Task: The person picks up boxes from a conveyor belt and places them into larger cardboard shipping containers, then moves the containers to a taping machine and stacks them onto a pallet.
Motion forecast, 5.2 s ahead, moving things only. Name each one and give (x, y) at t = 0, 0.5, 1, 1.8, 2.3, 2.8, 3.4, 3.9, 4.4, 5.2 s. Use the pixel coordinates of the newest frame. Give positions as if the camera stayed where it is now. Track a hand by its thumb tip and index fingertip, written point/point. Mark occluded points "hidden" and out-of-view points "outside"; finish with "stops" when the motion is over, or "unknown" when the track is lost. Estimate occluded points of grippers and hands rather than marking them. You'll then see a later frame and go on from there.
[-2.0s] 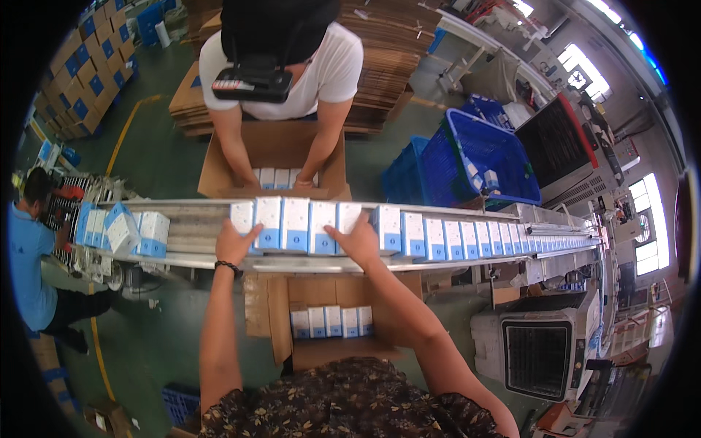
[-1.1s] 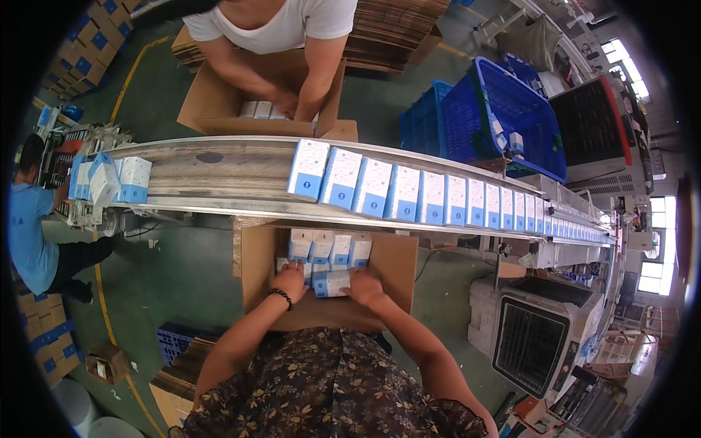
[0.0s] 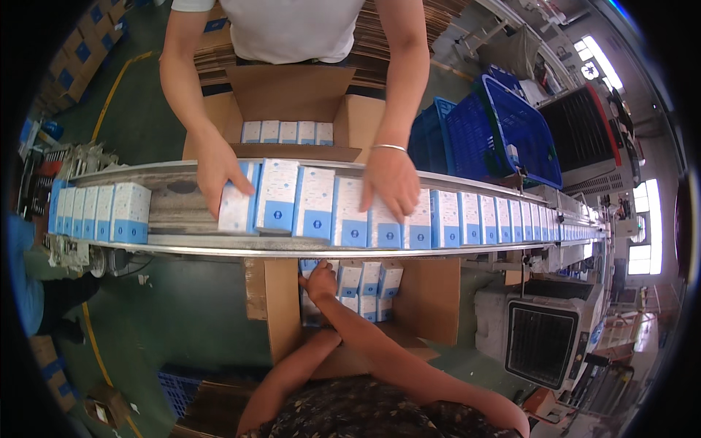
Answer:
row of five blue-and-white tissue packs: (353, 279) (345, 276) (337, 277) hidden hidden hidden hidden hidden hidden hidden
row of five blue-and-white tissue packs: hidden hidden (340, 214) (388, 241) (375, 317) (407, 325) (407, 325) hidden hidden hidden
row of five blue-and-white tissue packs: hidden hidden hidden hidden (476, 213) (449, 212) (457, 218) (391, 283) (384, 272) (410, 280)
left hand: (337, 326)/(331, 315) (333, 306)/(335, 279) (338, 291)/(338, 276) (321, 262)/(259, 227) (342, 339)/(317, 324) (396, 232)/(383, 206) (417, 235)/(372, 193) (364, 331)/(346, 299) (360, 301)/(358, 270) (460, 299)/(463, 290)
right hand: (302, 277)/(325, 266) (356, 307)/(355, 279) (363, 300)/(356, 283) (460, 257)/(496, 219) (425, 322)/(426, 308) (481, 223)/(498, 212) (501, 240)/(528, 217) (437, 317)/(455, 293) (398, 282)/(401, 262) (528, 225)/(535, 219)

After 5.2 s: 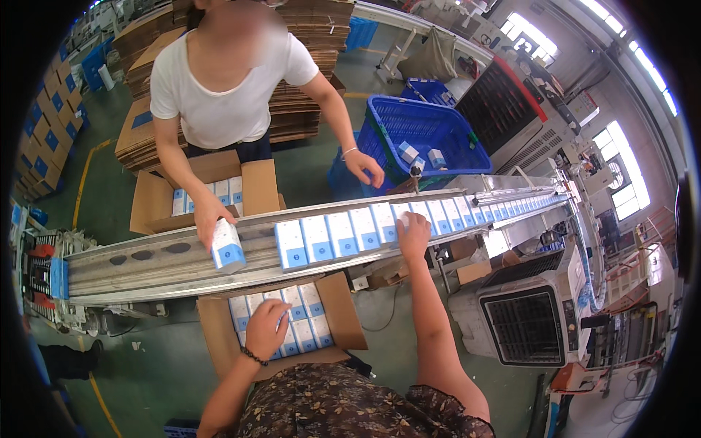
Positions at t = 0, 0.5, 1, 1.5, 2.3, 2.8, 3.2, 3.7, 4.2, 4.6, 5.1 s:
row of five blue-and-white tissue packs: hidden hidden (367, 230) (273, 240) (292, 341) stops
row of five blue-and-white tissue packs: hidden hidden hidden hidden hidden hidden hidden hidden (404, 213) (345, 224) (302, 305)
left hand: (286, 315)/(289, 307) (278, 349)/(281, 343) (290, 345)/(293, 338) (239, 259)/(215, 257) (263, 363)/(253, 362) (282, 353)/(269, 354) (275, 345)/(269, 345) (268, 351)/(260, 350) (275, 327)/(273, 324) (308, 242)/(290, 239) (255, 329)/(213, 301)
right hand: (400, 223)/(408, 214) (443, 235)/(453, 231) (431, 222)/(435, 217) (307, 238)/(328, 220) (342, 338)/(349, 333) (335, 339)/(347, 334) (331, 334)/(345, 328) (335, 326)/(342, 328) (435, 222)/(442, 215) (383, 216)/(400, 207) (362, 305)/(408, 285)

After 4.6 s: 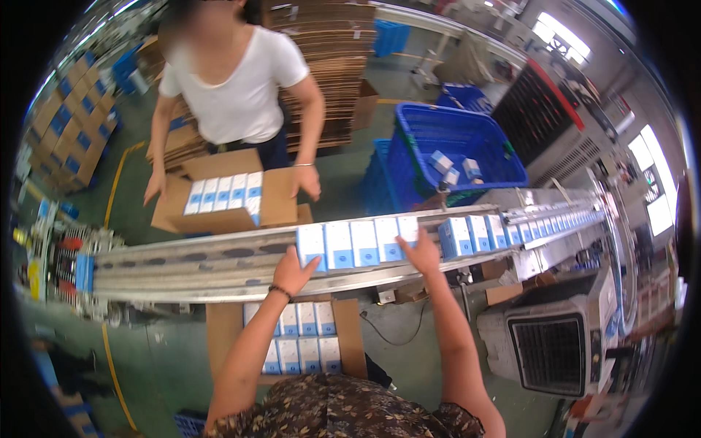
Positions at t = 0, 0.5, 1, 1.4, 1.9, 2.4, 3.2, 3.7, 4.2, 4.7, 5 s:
open brown cardboard carton: (290, 339) (290, 339) (290, 339) (286, 341) (296, 328) (273, 336) (189, 374) (151, 408) (107, 378) (76, 299) (75, 286)
row of five blue-and-white tissue packs: (357, 243) (291, 329) (296, 318) (272, 325) hidden hidden hidden hidden hidden hidden hidden
left hand: (313, 260)/(297, 255) (244, 343)/(205, 311) (269, 316)/(259, 316) (225, 331)/(223, 332) (285, 335)/(282, 319) (258, 341)/(242, 330) (168, 389)/(183, 395) outside (105, 411)/(116, 414) (63, 296)/(64, 301) (80, 285)/(77, 274)
right hand: (399, 238)/(419, 228) (355, 336)/(407, 322) (326, 315)/(351, 299) (389, 349)/(393, 340) (324, 362)/(320, 341) (314, 346)/(327, 326) (195, 331)/(209, 332) (138, 368)/(149, 372) (101, 337)/(111, 341) (99, 282)/(104, 287) (98, 276)/(106, 279)

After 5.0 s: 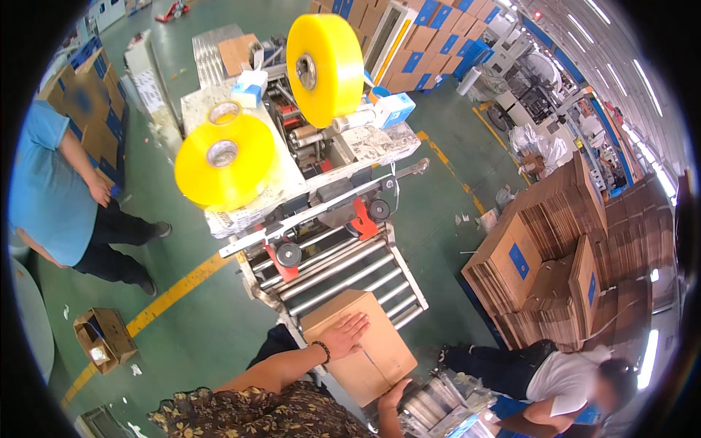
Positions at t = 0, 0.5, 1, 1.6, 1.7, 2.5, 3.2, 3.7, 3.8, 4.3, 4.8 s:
open brown cardboard carton: (359, 345) (367, 306) (339, 247) hidden hidden hidden hidden hidden hidden hidden hidden
left hand: (362, 345)/(368, 321) (374, 306)/(388, 279) (306, 350)/(304, 337) outside outside outside outside outside outside outside outside
right hand: (411, 378)/(397, 366) (403, 345)/(409, 352) (320, 291)/(328, 275) outside outside outside outside outside outside outside outside

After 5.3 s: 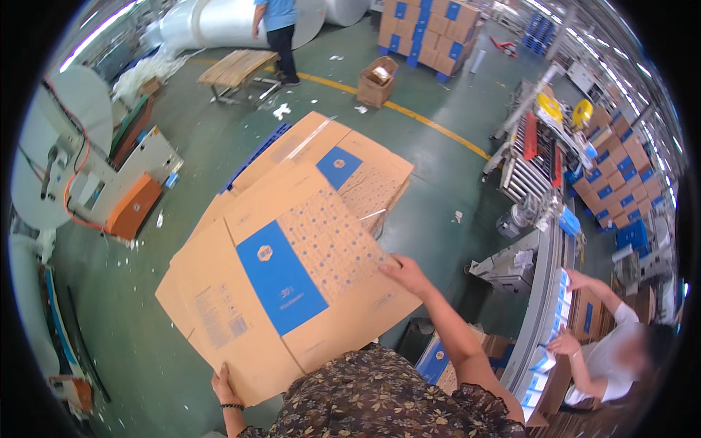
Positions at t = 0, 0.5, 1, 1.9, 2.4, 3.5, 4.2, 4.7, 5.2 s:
bunch of flattened cartons with blue labels: (285, 279) (398, 162) (368, 162) (432, 185) (473, 202) hidden hidden hidden hidden
brown carton with blue label: hidden hidden hidden (363, 172) (478, 299) (474, 419) (472, 396) (476, 343) (456, 406)
left hand: (222, 365)/(223, 361) (304, 218)/(308, 217) (318, 239)/(308, 242) (402, 222)/(399, 207) (444, 332)/(454, 328) (491, 432)/outside (468, 393)/(484, 397) (503, 277)/(487, 286) (475, 376)/(486, 371)
right hand: (381, 265)/(382, 261) (515, 208)/(516, 201) (433, 170)/(443, 161) (431, 325)/(432, 327) (442, 404)/(437, 392) (455, 404)/(455, 415) outside/(429, 435) (453, 393)/(449, 387) (471, 364)/(464, 365)

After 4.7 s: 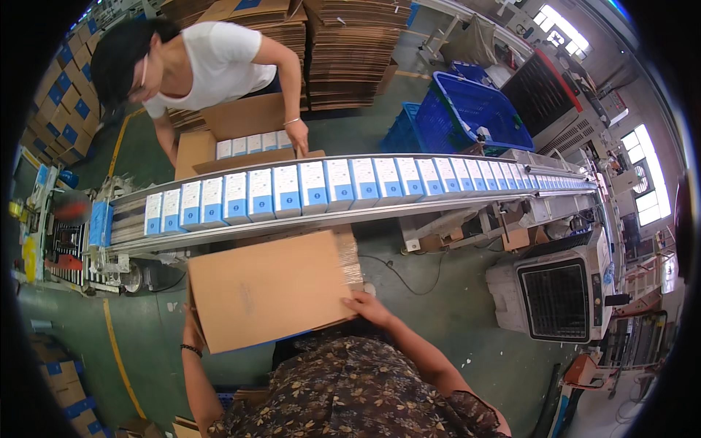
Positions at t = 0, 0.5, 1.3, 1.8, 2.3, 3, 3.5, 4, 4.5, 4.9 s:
brown carton with blue label: (272, 290) (354, 266) (417, 256) stops
row of five blue-and-white tissue packs: hidden hidden (421, 176) (421, 176) (410, 178) (434, 175) (410, 265) stops
left hand: (188, 305)/(207, 307) (310, 274)/(295, 258) (371, 195)/(365, 179) (384, 196)/(358, 172) (388, 190)/(346, 172) (468, 191)/(445, 127) (424, 287)/(408, 286) (379, 295)/(369, 292) (453, 257)/(446, 248) (430, 184)/(422, 173)
right hand: (345, 300)/(340, 302) (303, 311)/(308, 310) (453, 217)/(456, 206) (451, 191)/(463, 178) (449, 192)/(453, 175) (489, 187)/(503, 162) (473, 271)/(473, 255) (491, 264)/(487, 250) (516, 187)/(520, 178) (493, 174)/(507, 161)

